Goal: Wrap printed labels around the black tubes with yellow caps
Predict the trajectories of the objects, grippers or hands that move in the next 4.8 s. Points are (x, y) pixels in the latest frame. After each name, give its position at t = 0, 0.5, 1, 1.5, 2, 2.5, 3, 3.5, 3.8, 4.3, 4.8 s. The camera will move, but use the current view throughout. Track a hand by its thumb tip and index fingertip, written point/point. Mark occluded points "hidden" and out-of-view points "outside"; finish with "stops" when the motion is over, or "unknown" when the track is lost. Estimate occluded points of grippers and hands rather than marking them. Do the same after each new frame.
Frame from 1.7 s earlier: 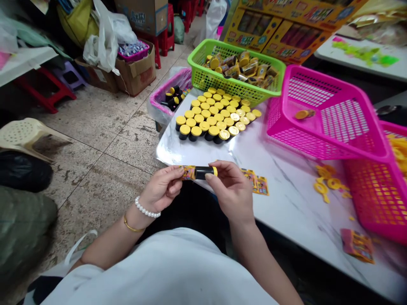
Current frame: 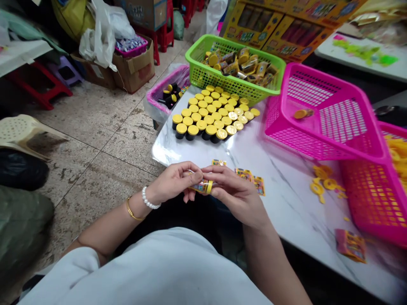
yellow printed label sleeve: (218, 164) (218, 164) (218, 164) (218, 164) (218, 164) (219, 168) (218, 169) (201, 169) (190, 162) (184, 163) (183, 168)
left hand: (206, 175)/(202, 179) (200, 174)/(197, 183) (198, 171)/(195, 187) (198, 171)/(201, 189) (201, 174)/(200, 176) (205, 167)/(198, 170) (202, 169)/(197, 169) (197, 164)/(189, 160) (191, 167)/(190, 164) (182, 165)/(173, 166) (188, 168)/(181, 175)
right hand: (209, 190)/(206, 175) (204, 189)/(204, 183) (201, 190)/(199, 181) (196, 193)/(197, 177) (275, 139)/(283, 123) (227, 161)/(224, 164) (219, 165)/(218, 166) (209, 165)/(209, 165) (198, 162)/(194, 163) (193, 162)/(194, 152) (186, 172)/(185, 166)

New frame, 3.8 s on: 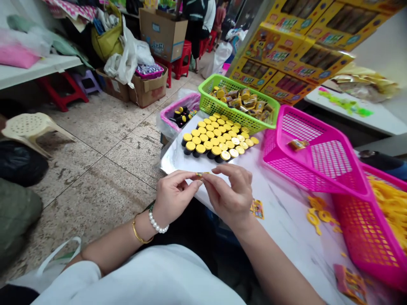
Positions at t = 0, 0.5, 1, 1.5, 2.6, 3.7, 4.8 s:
black tube with yellow cap: (224, 158) (224, 158) (224, 158) (224, 161) (214, 178) (203, 184) (207, 196)
yellow printed label sleeve: (200, 175) (194, 176) (192, 180) (193, 179) (195, 177) (199, 181) (206, 193)
left hand: (200, 181)/(199, 178) (191, 178)/(183, 178) (197, 181)/(189, 187) (191, 175)/(189, 179) (191, 171)/(188, 173) (208, 188)/(206, 178) (201, 176)/(208, 190)
right hand: (207, 177)/(202, 177) (202, 177)/(203, 167) (194, 184)/(193, 179) (220, 158)/(222, 157) (215, 179)/(219, 172) (206, 189)/(209, 178) (214, 202)/(215, 194)

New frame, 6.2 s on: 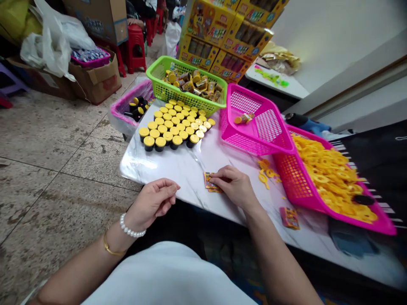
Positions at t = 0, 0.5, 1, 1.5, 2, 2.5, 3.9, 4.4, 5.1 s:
black tube with yellow cap: (160, 144) (160, 144) (160, 144) (160, 144) (160, 144) (162, 150) (164, 182) (209, 144) (203, 155)
yellow printed label sleeve: (211, 180) (177, 177) (167, 180) (159, 179) (142, 174) (142, 169) (160, 181) (205, 143) (202, 154)
left hand: (182, 185)/(178, 190) (179, 184)/(175, 185) (150, 183)/(153, 188) (154, 184)/(155, 181) (139, 172)/(135, 178) (138, 167)/(136, 171) (164, 185)/(163, 177) (224, 137)/(215, 145) (224, 154)/(211, 154)
right hand: (209, 177)/(209, 178) (183, 178)/(183, 172) (169, 171)/(170, 186) (161, 177)/(161, 189) (155, 154)/(157, 144) (158, 154)/(162, 142) (167, 189)/(163, 176) (217, 148)/(217, 138) (219, 152)/(216, 156)

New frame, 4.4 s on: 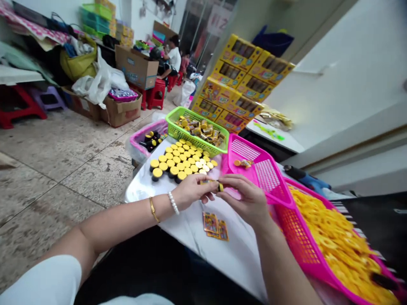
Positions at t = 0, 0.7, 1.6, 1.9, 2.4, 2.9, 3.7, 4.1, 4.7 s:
black tube with yellow cap: (213, 186) (206, 194) (226, 185) (250, 174) stops
yellow printed label sleeve: (209, 184) (203, 193) (224, 184) (251, 173) stops
black tube with yellow cap: (157, 175) (157, 175) (157, 175) (157, 175) (157, 175) (157, 175) (157, 175) (162, 178) (173, 209)
yellow printed label sleeve: hidden hidden hidden (219, 223) (214, 225) (176, 212) (141, 204) (135, 203) (153, 209)
left hand: (227, 185)/(218, 188) (226, 199)/(214, 195) (225, 188)/(218, 193) (221, 197)/(210, 193) (195, 216)/(191, 222) (173, 207)/(170, 208) (144, 201)/(144, 202) (138, 205)/(136, 208) (155, 204)/(151, 208)
right hand: (220, 191)/(221, 183) (221, 195)/(218, 198) (245, 190)/(243, 182) (251, 192)/(255, 180) (214, 216)/(211, 217) (182, 205)/(183, 221) (156, 190)/(158, 195) (159, 180)/(164, 180) (179, 206)/(176, 201)

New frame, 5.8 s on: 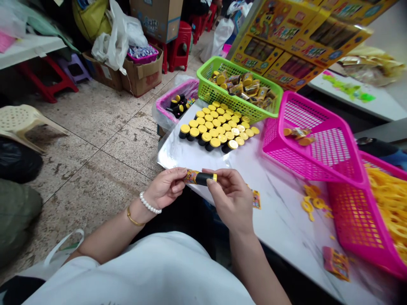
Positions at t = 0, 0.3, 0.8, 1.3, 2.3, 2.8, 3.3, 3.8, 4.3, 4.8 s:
yellow printed label sleeve: (191, 176) (193, 174) (199, 179) (208, 176) hidden hidden hidden hidden hidden hidden
black tube with yellow cap: (193, 135) (193, 135) (193, 135) (193, 135) (193, 135) (193, 135) (193, 135) (192, 135) (201, 150) (202, 161)
yellow printed label sleeve: hidden hidden hidden hidden (241, 189) (219, 174) (192, 166) (177, 159) (181, 158) (187, 159)
left hand: (190, 172)/(187, 175) (191, 170)/(189, 175) (211, 183)/(207, 180) (221, 178)/(215, 176) (215, 184)/(209, 184) (215, 182)/(215, 183) (194, 167)/(191, 171) (176, 155)/(174, 159) (178, 155)/(174, 157) (185, 156)/(181, 160)
right hand: (207, 178)/(211, 176) (202, 185)/(208, 173) (207, 190)/(207, 179) (210, 187)/(214, 169) (243, 187)/(241, 188) (221, 176)/(221, 177) (194, 170)/(195, 169) (193, 136)/(194, 134) (203, 151)/(204, 141) (204, 162)/(208, 156)

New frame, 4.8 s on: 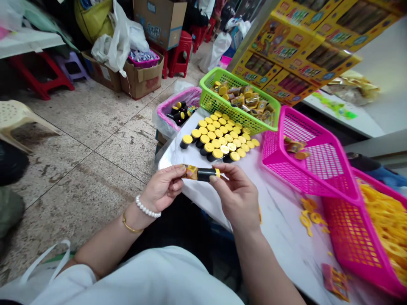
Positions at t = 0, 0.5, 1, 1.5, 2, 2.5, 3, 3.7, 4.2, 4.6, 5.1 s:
black tube with yellow cap: (208, 175) (208, 179) (211, 189) (221, 193) (232, 190) hidden hidden hidden hidden hidden hidden
yellow printed label sleeve: (191, 172) (193, 176) (198, 183) (218, 191) (227, 186) hidden hidden hidden hidden hidden hidden
black tube with yellow cap: (216, 155) (216, 155) (216, 155) (216, 155) (216, 155) (216, 155) (216, 155) (216, 155) (216, 156) (221, 167) (224, 184)
yellow printed label sleeve: hidden hidden hidden hidden hidden (243, 203) (223, 192) (202, 184) (188, 182) (190, 180) (205, 181)
left hand: (190, 169)/(184, 172) (192, 173)/(191, 175) (204, 200)/(203, 180) (228, 203)/(226, 188) (240, 186)/(228, 183) (217, 197)/(212, 196) (229, 200)/(224, 198) (198, 185)/(198, 183) (186, 177)/(180, 183) (192, 178)/(188, 176) (207, 179)/(200, 180)
right hand: (210, 176)/(213, 169) (207, 182)/(214, 173) (213, 199)/(221, 186) (227, 201)/(229, 196) (235, 199)/(236, 184) (245, 199)/(243, 201) (234, 196)/(233, 193) (208, 186)/(203, 197) (209, 157)/(217, 161) (219, 167)/(228, 158) (226, 186)/(230, 177)

